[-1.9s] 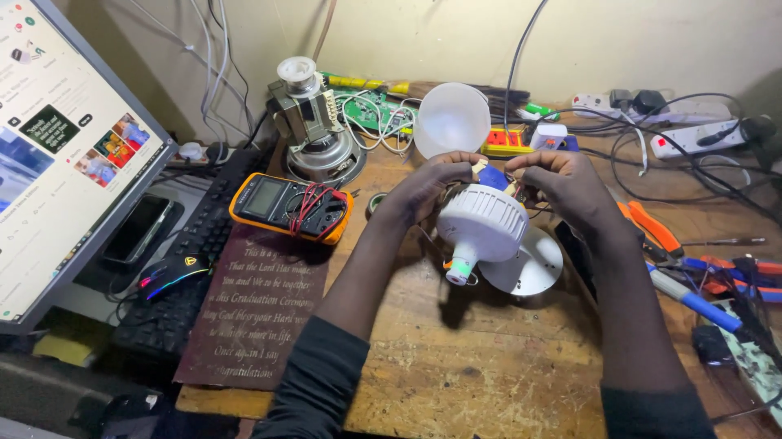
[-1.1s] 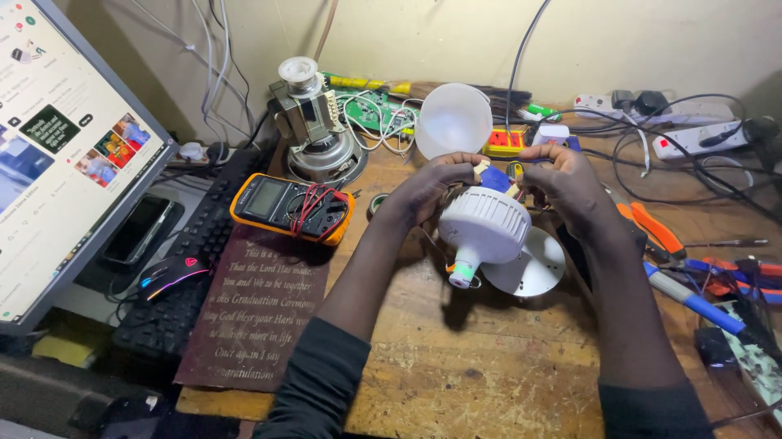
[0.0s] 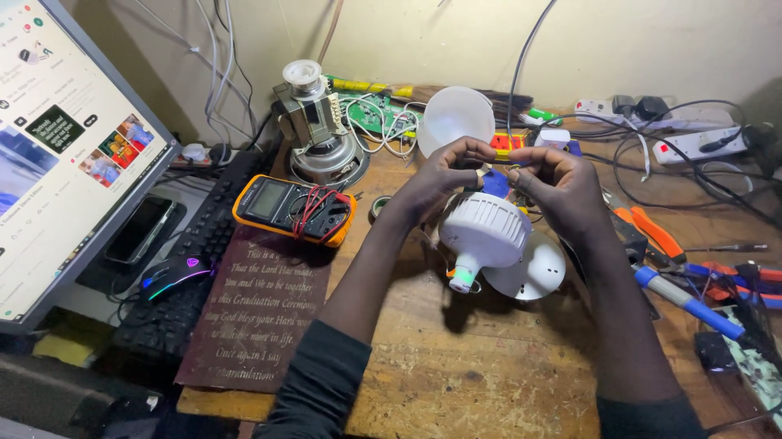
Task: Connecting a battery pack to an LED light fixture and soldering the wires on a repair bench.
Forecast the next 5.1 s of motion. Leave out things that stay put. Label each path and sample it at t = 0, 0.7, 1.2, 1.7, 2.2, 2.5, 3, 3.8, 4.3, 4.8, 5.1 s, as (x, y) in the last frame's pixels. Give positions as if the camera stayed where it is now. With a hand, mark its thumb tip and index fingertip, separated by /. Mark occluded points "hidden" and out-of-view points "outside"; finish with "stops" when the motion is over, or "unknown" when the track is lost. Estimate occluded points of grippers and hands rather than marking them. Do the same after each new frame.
right hand: (508, 177)/(510, 157) (507, 170)/(506, 156) (516, 176)/(524, 157) (527, 185)/(541, 159) (522, 182)/(526, 158) (516, 177)/(523, 156) (513, 176)/(529, 153) (526, 180)/(516, 164) (523, 181)/(517, 165) (509, 180)/(524, 155) (526, 159)/(540, 141)

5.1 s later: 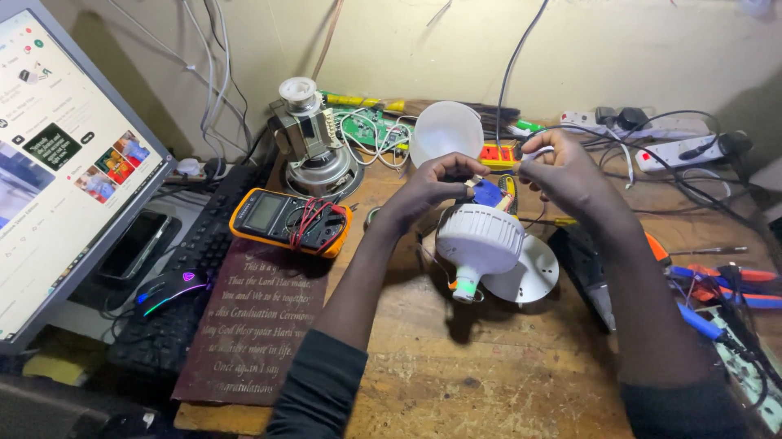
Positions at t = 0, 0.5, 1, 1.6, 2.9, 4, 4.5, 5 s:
left hand: (477, 199)/(488, 171) (476, 197)/(484, 169) (474, 194)/(475, 165) (473, 175)/(474, 156) (476, 180)/(470, 183) (460, 189)/(472, 184) stops
right hand: (514, 169)/(527, 152) (484, 188)/(480, 190) (472, 204)/(483, 203) (485, 178)/(492, 181) (481, 191)/(479, 181) (489, 200)/(479, 173) (484, 199)/(471, 171) (488, 197)/(477, 169)

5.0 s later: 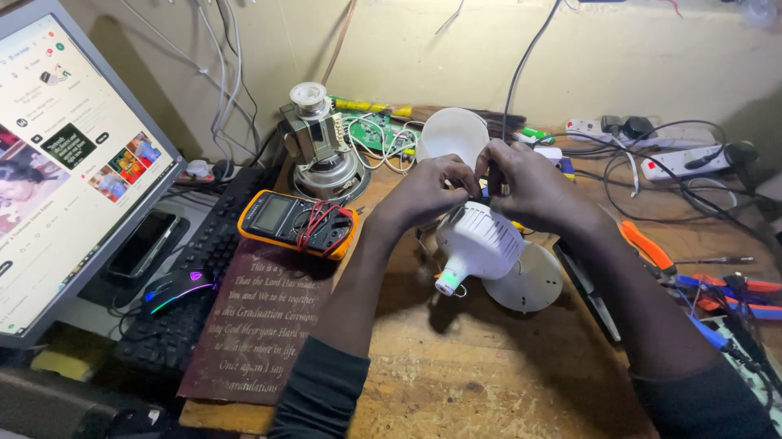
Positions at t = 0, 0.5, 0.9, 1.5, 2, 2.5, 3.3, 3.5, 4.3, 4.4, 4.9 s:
blue taped battery pack: (484, 195) (486, 195) (490, 199) (493, 200) stops
right hand: (493, 204)/(484, 176) (498, 211)/(486, 190) (513, 204)/(499, 180) (510, 205)/(512, 196) (509, 207)/(516, 203) (513, 212)/(521, 208) (514, 216)/(521, 205) (514, 217)/(517, 201) (517, 219)/(513, 197) (517, 219)/(513, 197) (513, 212)/(516, 193)

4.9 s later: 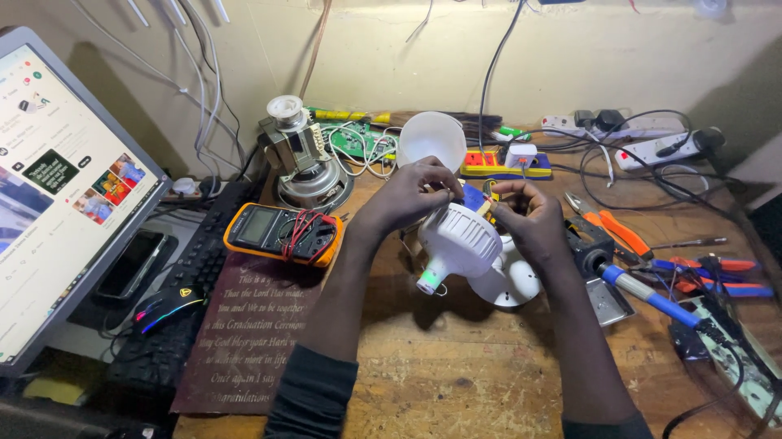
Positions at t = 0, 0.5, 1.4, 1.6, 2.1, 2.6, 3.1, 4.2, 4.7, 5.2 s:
white LED bulb housing: (458, 243) (459, 242) (464, 245) (463, 247) (469, 248) (466, 247) (468, 248) (460, 268) (451, 263) (454, 269)
blue taped battery pack: (474, 200) (476, 198) (481, 198) (476, 198) (476, 201) (476, 201) (477, 201) (476, 209) (494, 192) (471, 197)
left hand: (449, 196)/(460, 195) (458, 197)/(464, 193) (488, 183)/(494, 175) (473, 196)/(472, 175) (448, 218)/(444, 203) (452, 220)/(448, 199) (453, 221)/(452, 198) (457, 224)/(456, 187) (430, 202)/(434, 177) (468, 232)/(441, 162)
right hand: (490, 207)/(492, 190) (483, 206)/(491, 193) (478, 207)/(487, 191) (476, 208)/(481, 202) (516, 198)/(517, 186) (494, 216)/(520, 170) (491, 215)/(501, 183) (469, 236)/(490, 189) (501, 197)/(517, 186) (505, 188)/(490, 198)

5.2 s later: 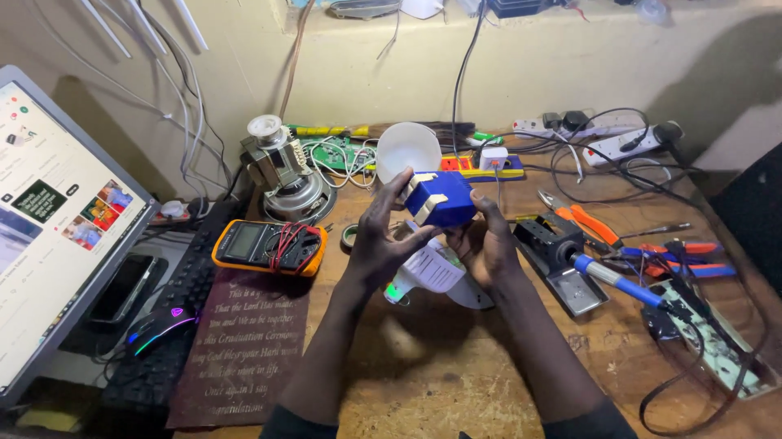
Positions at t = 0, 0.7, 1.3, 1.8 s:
white LED bulb housing: (426, 267) (423, 272) (416, 262) (408, 267)
blue taped battery pack: (440, 200) (433, 208) (429, 196) (387, 206)
left hand: (439, 232)/(408, 170) (435, 230)/(408, 176) (411, 209)/(394, 181) (370, 234)/(366, 188)
right hand: (472, 189)/(460, 200) (473, 188)/(434, 221) (446, 204)/(444, 205) (378, 221)/(389, 182)

